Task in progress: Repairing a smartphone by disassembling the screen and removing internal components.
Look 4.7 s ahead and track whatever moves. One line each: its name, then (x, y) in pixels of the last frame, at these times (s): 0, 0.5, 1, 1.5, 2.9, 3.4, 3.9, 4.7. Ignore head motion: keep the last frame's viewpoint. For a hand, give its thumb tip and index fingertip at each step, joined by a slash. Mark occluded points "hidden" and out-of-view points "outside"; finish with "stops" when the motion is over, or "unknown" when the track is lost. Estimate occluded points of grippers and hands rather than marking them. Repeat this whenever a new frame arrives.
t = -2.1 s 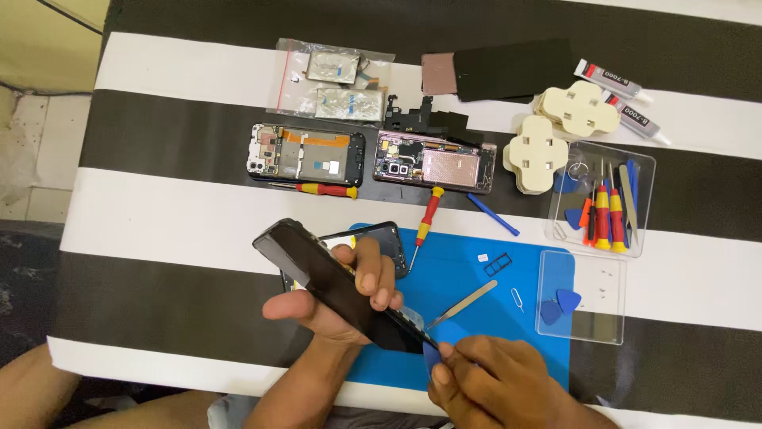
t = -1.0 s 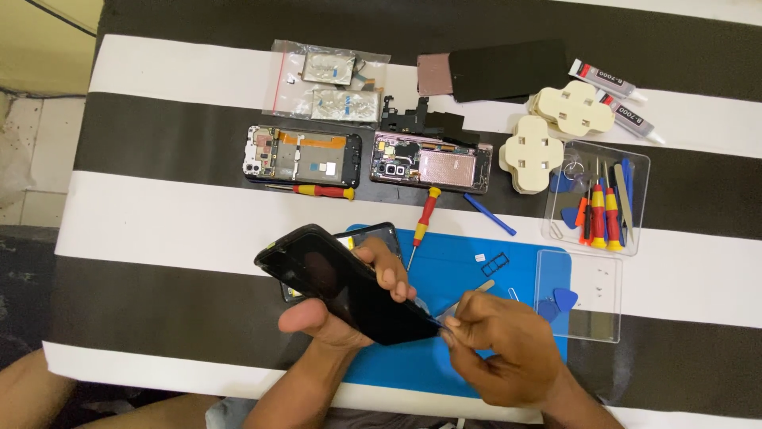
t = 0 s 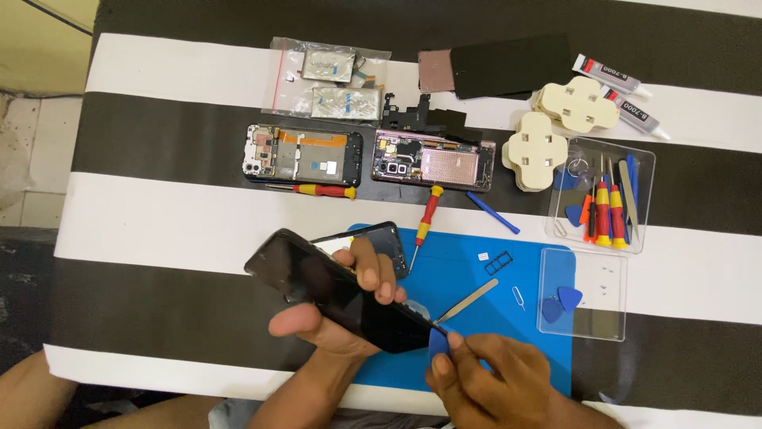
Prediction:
black smartphone body: (339, 292) (336, 297) (332, 296) (367, 291) (450, 322) (450, 321) (442, 317) (438, 316)
black phone screen panel: (337, 294) (333, 302) (330, 299) (367, 292) (450, 330) (448, 328) (440, 324) (435, 324)
blue triangular pry pick: (437, 343) (429, 363) (431, 338) (487, 323) (507, 291) (503, 291) (506, 284) (503, 279)
left hand: (279, 323)/(348, 258) (267, 322)/(334, 266) (269, 337)/(340, 264) (308, 349)/(408, 273) (427, 314)/(488, 303) (429, 309)/(475, 333) (419, 305)/(471, 325) (422, 302)/(465, 327)
right hand: (428, 367)/(435, 363) (423, 383)/(421, 381) (419, 356)/(423, 352) (478, 330)/(492, 317) (513, 289)/(501, 283) (508, 290)/(497, 284) (509, 285)/(499, 277) (504, 281)/(497, 275)

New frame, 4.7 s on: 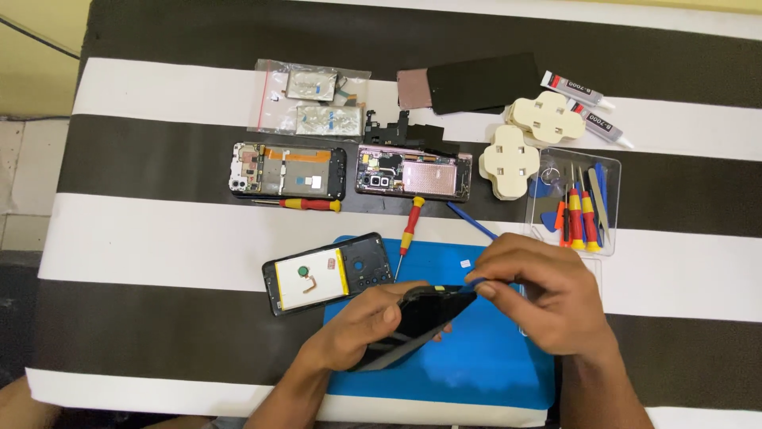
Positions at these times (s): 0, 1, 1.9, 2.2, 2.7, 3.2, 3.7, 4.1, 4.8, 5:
black smartphone body: (417, 322) (429, 315) (413, 318) (410, 316) (424, 310) (427, 310) (427, 307) (426, 307) (430, 298) (430, 290)
black phone screen panel: (414, 329) hidden (411, 331) (409, 327) (406, 339) (404, 351) (406, 344) (415, 342) (413, 340) (413, 336)
blue triangular pry pick: (477, 284) (469, 308) (447, 284) (453, 290) (464, 302) (464, 301) (466, 306) (466, 306) (470, 288) (466, 278)
left hand: (400, 308)/(444, 332) (411, 328)/(461, 308) (411, 303)/(444, 327) (408, 297)/(444, 325) (417, 313)/(448, 326) (423, 315)/(465, 295) (424, 325)/(460, 286) (431, 326)/(460, 285) (425, 306)/(457, 286) (428, 293)/(454, 280)
right hand: (479, 285)/(472, 280) (470, 308)/(462, 299) (450, 283)/(444, 277) (452, 288)/(446, 276) (477, 295)/(460, 292) (482, 292)/(467, 292) (474, 294)/(461, 293) (485, 294)/(465, 299) (476, 280)/(465, 288) (468, 267)/(460, 274)

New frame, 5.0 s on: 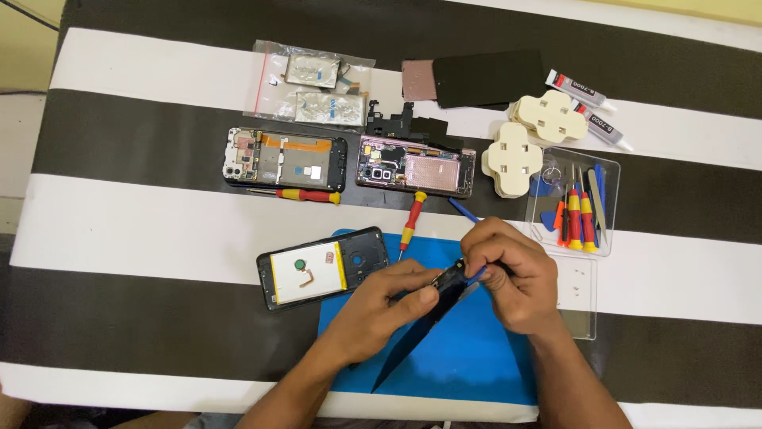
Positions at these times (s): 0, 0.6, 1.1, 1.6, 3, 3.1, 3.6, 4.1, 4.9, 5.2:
black smartphone body: (435, 287) (429, 286) (427, 285) (399, 305) (424, 288) (426, 286) (429, 300) (432, 310) (429, 307) (426, 305)
black phone screen panel: (417, 334) (423, 338) (421, 338) (410, 331) (412, 346) (412, 345) (410, 348) (413, 338) (407, 342) (409, 336)
blue triangular pry pick: (475, 276) (477, 276) (475, 279) (460, 269) (478, 300) (477, 298) (469, 308) (470, 309) (473, 300) (470, 301)
left hand: (435, 290)/(458, 277) (439, 297)/(448, 270) (431, 296)/(450, 273) (412, 267)/(421, 307) (433, 297)/(442, 272) (431, 296)/(440, 271) (424, 310)/(454, 286) (418, 327)/(458, 288) (417, 321)/(459, 299) (415, 317)/(447, 319)
right hand: (479, 265)/(467, 272) (477, 267)/(472, 277) (481, 273)/(469, 278) (452, 268)/(445, 264) (462, 296)/(470, 300) (466, 295)/(469, 298) (481, 292)/(466, 294) (479, 306)/(483, 309) (466, 302)/(480, 288) (464, 301)/(482, 292)

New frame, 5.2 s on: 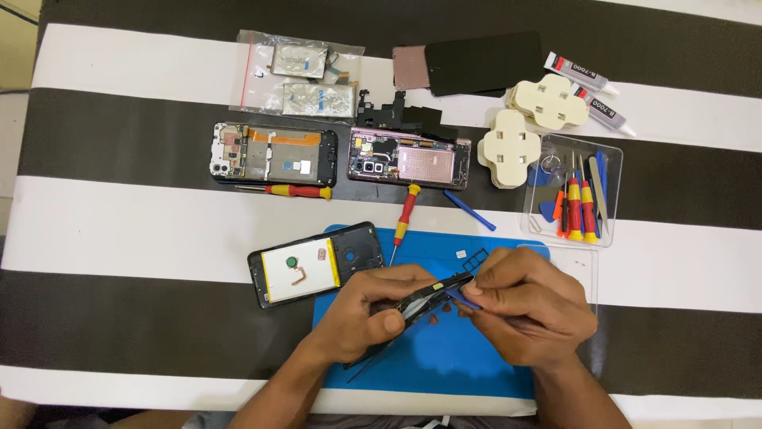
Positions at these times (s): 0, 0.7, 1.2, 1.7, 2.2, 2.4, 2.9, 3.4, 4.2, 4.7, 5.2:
black smartphone body: (417, 303) (415, 300) (415, 305) (412, 301) (408, 300) (404, 294) (414, 276) (409, 264) (389, 284) (387, 285) (382, 284)
black phone screen panel: (399, 335) (399, 334) (400, 335) (397, 334) (400, 326) (401, 317) (397, 333) (399, 327) (408, 307) (412, 314) (409, 319)
blue triangular pry pick: (462, 298) (462, 287) (463, 300) (456, 297) (469, 297) (475, 280) (458, 285) (467, 266) (467, 234) (471, 246) (473, 248)
left hand: (402, 317)/(439, 316) (403, 313)/(437, 319) (398, 319)/(443, 313) (397, 318)/(436, 322) (399, 306)/(434, 323) (397, 291)/(431, 307) (419, 289)/(425, 257) (419, 267)/(418, 253) (434, 237)/(420, 258) (429, 236)/(420, 261) (426, 232)/(408, 279)
right hand: (456, 298)/(474, 289) (451, 296)/(455, 278) (460, 305)/(469, 288) (449, 300)/(463, 291) (470, 297)/(471, 278) (466, 281)/(472, 264) (471, 270)/(453, 277) (462, 257)/(457, 267) (466, 240)/(464, 234) (467, 246)/(467, 247) (470, 252)/(470, 249)

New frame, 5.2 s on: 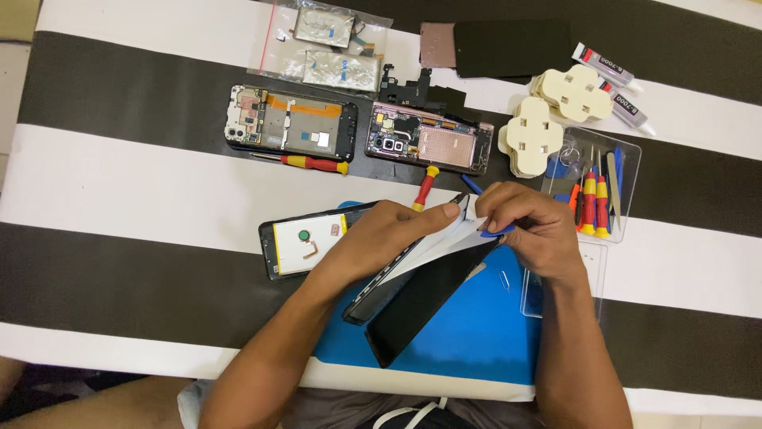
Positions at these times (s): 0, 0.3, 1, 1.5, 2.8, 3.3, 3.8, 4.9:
black smartphone body: (400, 262) (400, 264) (405, 282) (408, 286) (416, 213) (420, 213) (451, 200) (460, 182)
black phone screen panel: (426, 298) (425, 302) (428, 319) (427, 324) (421, 213) (437, 213) hidden hidden
blue triangular pry pick: (497, 231) (500, 236) (513, 265) (515, 271) hidden hidden hidden hidden
left hand: (451, 212)/(425, 259) (454, 214)/(422, 261) (469, 242)/(452, 245) (469, 255)/(451, 248) (410, 173)/(394, 163) (431, 177)/(380, 162) (409, 201)/(404, 149) (401, 191)/(409, 185)
right hand: (493, 236)/(492, 232) (496, 240)/(492, 238) (508, 267)/(504, 266) (513, 272)/(506, 268) (435, 248)/(429, 195) (450, 238)/(435, 204) (481, 219)/(466, 194) (488, 202)/(471, 179)

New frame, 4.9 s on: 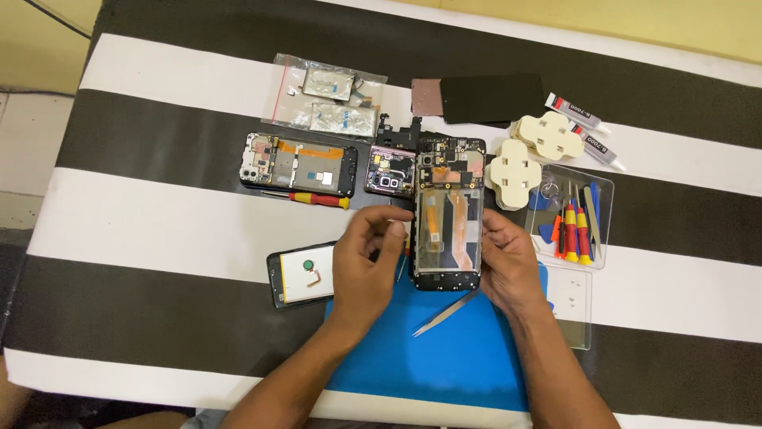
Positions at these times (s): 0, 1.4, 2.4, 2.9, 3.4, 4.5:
black smartphone body: (449, 214) (430, 255) (420, 234) (410, 220) (417, 220) (439, 224)
black phone screen panel: hidden hidden hidden (405, 225) (413, 223) (412, 260)
left hand: (396, 222)/(402, 217) (417, 243)/(438, 242) (403, 217)/(417, 207) (407, 217)/(391, 195) (420, 224)/(391, 183) (409, 253)/(345, 198)
right hand: (476, 232)/(461, 212) (444, 236)/(440, 244) (424, 271)/(427, 240) (434, 283)/(431, 241) (455, 275)/(451, 260) (504, 253)/(480, 247)

